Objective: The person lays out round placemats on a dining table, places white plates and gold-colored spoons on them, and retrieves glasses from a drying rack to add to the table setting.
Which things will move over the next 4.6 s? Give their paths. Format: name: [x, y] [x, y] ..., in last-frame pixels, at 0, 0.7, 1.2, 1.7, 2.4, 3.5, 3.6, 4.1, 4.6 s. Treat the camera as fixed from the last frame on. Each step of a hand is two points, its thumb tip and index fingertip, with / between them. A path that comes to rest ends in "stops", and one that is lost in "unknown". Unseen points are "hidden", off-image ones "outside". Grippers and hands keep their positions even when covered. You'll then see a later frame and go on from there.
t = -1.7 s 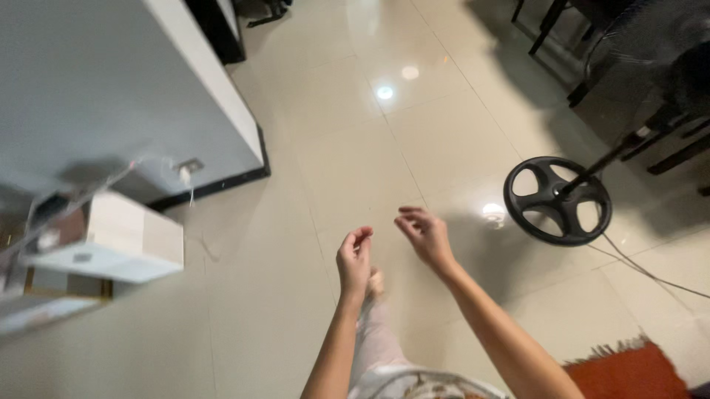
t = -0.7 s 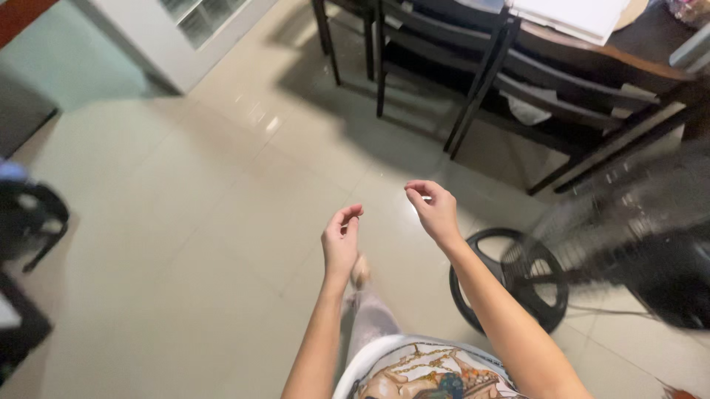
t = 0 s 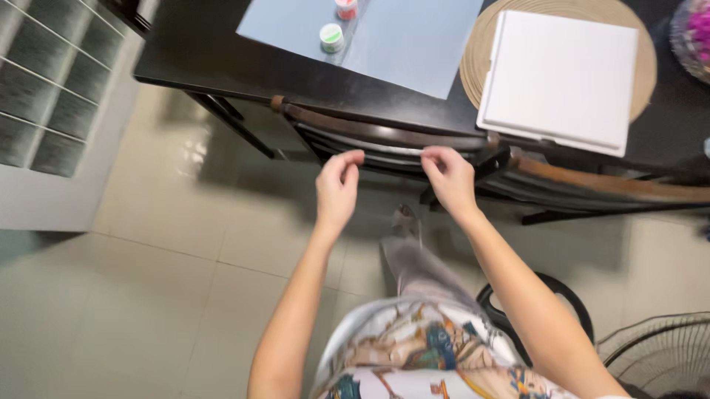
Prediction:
small jar with green and white lid: [332, 38] outside outside [302, 5] [314, 26] [316, 34] [316, 37] [315, 38] [316, 43]
left hand: [353, 164]/[358, 153] [336, 41]/[333, 9] [297, 30]/outside [321, 25]/outside [326, 51]/[329, 39] [332, 48]/[338, 37] [333, 49]/[338, 39] [338, 44]/[339, 37] [338, 44]/[340, 37]
right hand: [426, 158]/[427, 153] [350, 54]/[349, 47] [344, 74]/[343, 74] [345, 68]/[342, 71] [341, 69]/[341, 70] [349, 56]/[347, 60] stops

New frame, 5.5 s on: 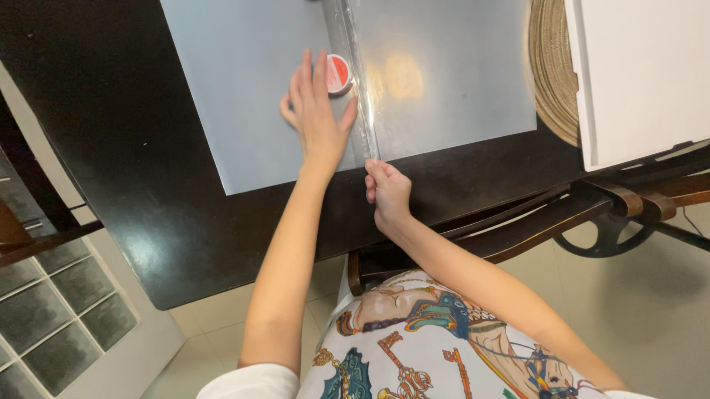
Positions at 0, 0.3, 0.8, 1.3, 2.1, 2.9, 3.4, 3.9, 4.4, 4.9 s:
small jar with green and white lid: [352, 210] [364, 224] stops
small jar with red and white lid: [336, 74] [310, 91] [341, 130] [377, 207] [390, 226] [393, 229] [395, 228] [383, 226] [386, 225] [381, 233]
open translucent plastic folder: [349, 61] [349, 58] [355, 72] [368, 122] [373, 131] stops
left hand: [354, 102]/[320, 58] [324, 106]/[301, 71] [352, 148]/[338, 113] [377, 213]/[373, 180] [386, 226]/[388, 193] [386, 227]/[391, 194] [388, 225]/[392, 194] [380, 218]/[372, 190] [382, 219]/[379, 190] [375, 225]/[368, 198]
right hand: [368, 163]/[366, 164] [368, 165]/[366, 165] [381, 175]/[379, 177] [402, 205]/[398, 206] stops

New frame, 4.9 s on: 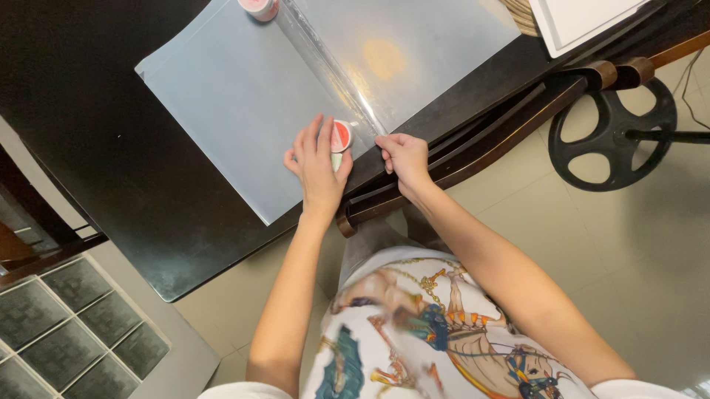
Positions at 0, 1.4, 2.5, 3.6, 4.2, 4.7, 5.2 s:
small jar with green and white lid: [336, 162] [336, 162] [336, 162] hidden [293, 150] [276, 110] [278, 51]
small jar with red and white lid: [338, 135] [302, 131] [302, 131] [323, 127] stops
open translucent plastic folder: [327, 67] [319, 58] [306, 50] [304, 51] [302, 37] stops
left hand: [347, 154]/[329, 120] [375, 180]/[362, 144] [351, 175]/[337, 153] [330, 146]/[327, 114] [308, 171]/[285, 127] [282, 133]/[278, 85] [291, 71]/[271, 35]
right hand: [379, 138]/[378, 142] [368, 136]/[367, 141] [347, 135]/[348, 141] [350, 137]/[358, 152] [350, 106]/[364, 111] [327, 127]/[347, 127] [326, 127]/[343, 129]

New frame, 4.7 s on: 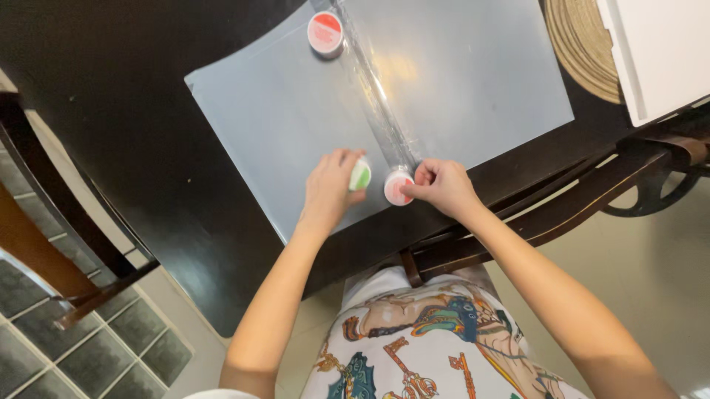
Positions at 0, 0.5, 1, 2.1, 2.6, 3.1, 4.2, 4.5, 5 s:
small jar with green and white lid: [358, 174] [367, 119] [389, 113] [389, 113] [383, 129] [393, 157] [433, 108] stops
silver spray bottle with black trigger: hidden hidden hidden outside [386, 64] [360, 110] [366, 126] [381, 152] [383, 155]
left hand: [361, 195]/[364, 152] [376, 137]/[362, 104] [586, 91]/[590, 47] [586, 75]/[596, 46] [389, 145]/[374, 121] [382, 130]/[331, 98] [388, 146]/[353, 115] [393, 177]/[368, 139] [372, 179]/[362, 133]
right hand: [404, 189]/[424, 190] [403, 190]/[420, 191] outside outside [378, 105]/[379, 41] [382, 136]/[369, 85] [426, 128]/[438, 93] [438, 126]/[446, 89] [436, 127]/[441, 90]

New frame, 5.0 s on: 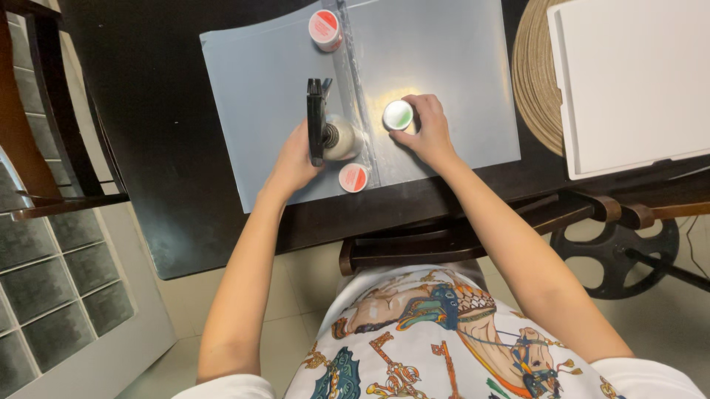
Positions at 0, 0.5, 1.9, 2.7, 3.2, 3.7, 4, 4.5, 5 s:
small jar with green and white lid: [398, 115] [341, 76] stops
flat white square box: [637, 83] [637, 83] [637, 83] [648, 80] [505, 55] [430, 78] stops
round woven placemat: [537, 78] [537, 78] [537, 78] [537, 78] [537, 78] [537, 78] [674, 35] outside outside
left hand: [323, 159]/[323, 114] [323, 96]/[332, 71] [295, 182]/[293, 181] [587, 124]/[549, 116] [452, 132]/[418, 114] [528, 108]/[535, 80] [631, 114]/[639, 52] outside outside
right hand: [394, 133]/[404, 102] [345, 99]/[342, 58] [530, 127]/[536, 113] outside [607, 89]/[611, 72] [648, 88]/[671, 73] outside outside outside

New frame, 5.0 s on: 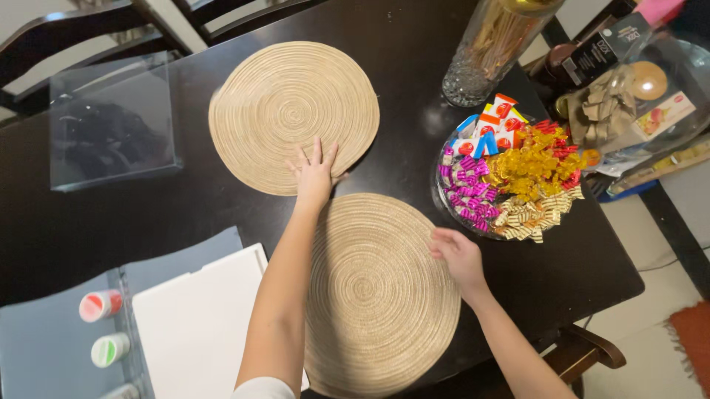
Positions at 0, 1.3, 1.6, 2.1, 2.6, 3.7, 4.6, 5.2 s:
round woven placemat: [294, 114] [302, 88] stops
glass bowl of colorful candies: [508, 174] [376, 148] [303, 117] [302, 91] stops
small golden tree ornament: [529, 163] [529, 163] [529, 163] [529, 163] [317, 54] [296, 56] stops
tall glass vase with dried flowers: [491, 47] [491, 47] [491, 47] [491, 47] [491, 47] [491, 47] [453, 15] [420, 27]
left hand: [339, 175]/[335, 143] [324, 168]/[329, 160] [260, 146]/[262, 139] [268, 129]/[263, 119] [316, 91]/[302, 61] [300, 92]/[278, 71] [406, 126]/[385, 103] [375, 158]/[365, 135]
right hand: [437, 241]/[435, 230] [432, 171]/[430, 158] [360, 129]/[356, 121] [361, 92]/[366, 77] [405, 118]/[407, 103] [426, 115]/[445, 103] [419, 69]/[471, 37] [417, 177]/[423, 157]

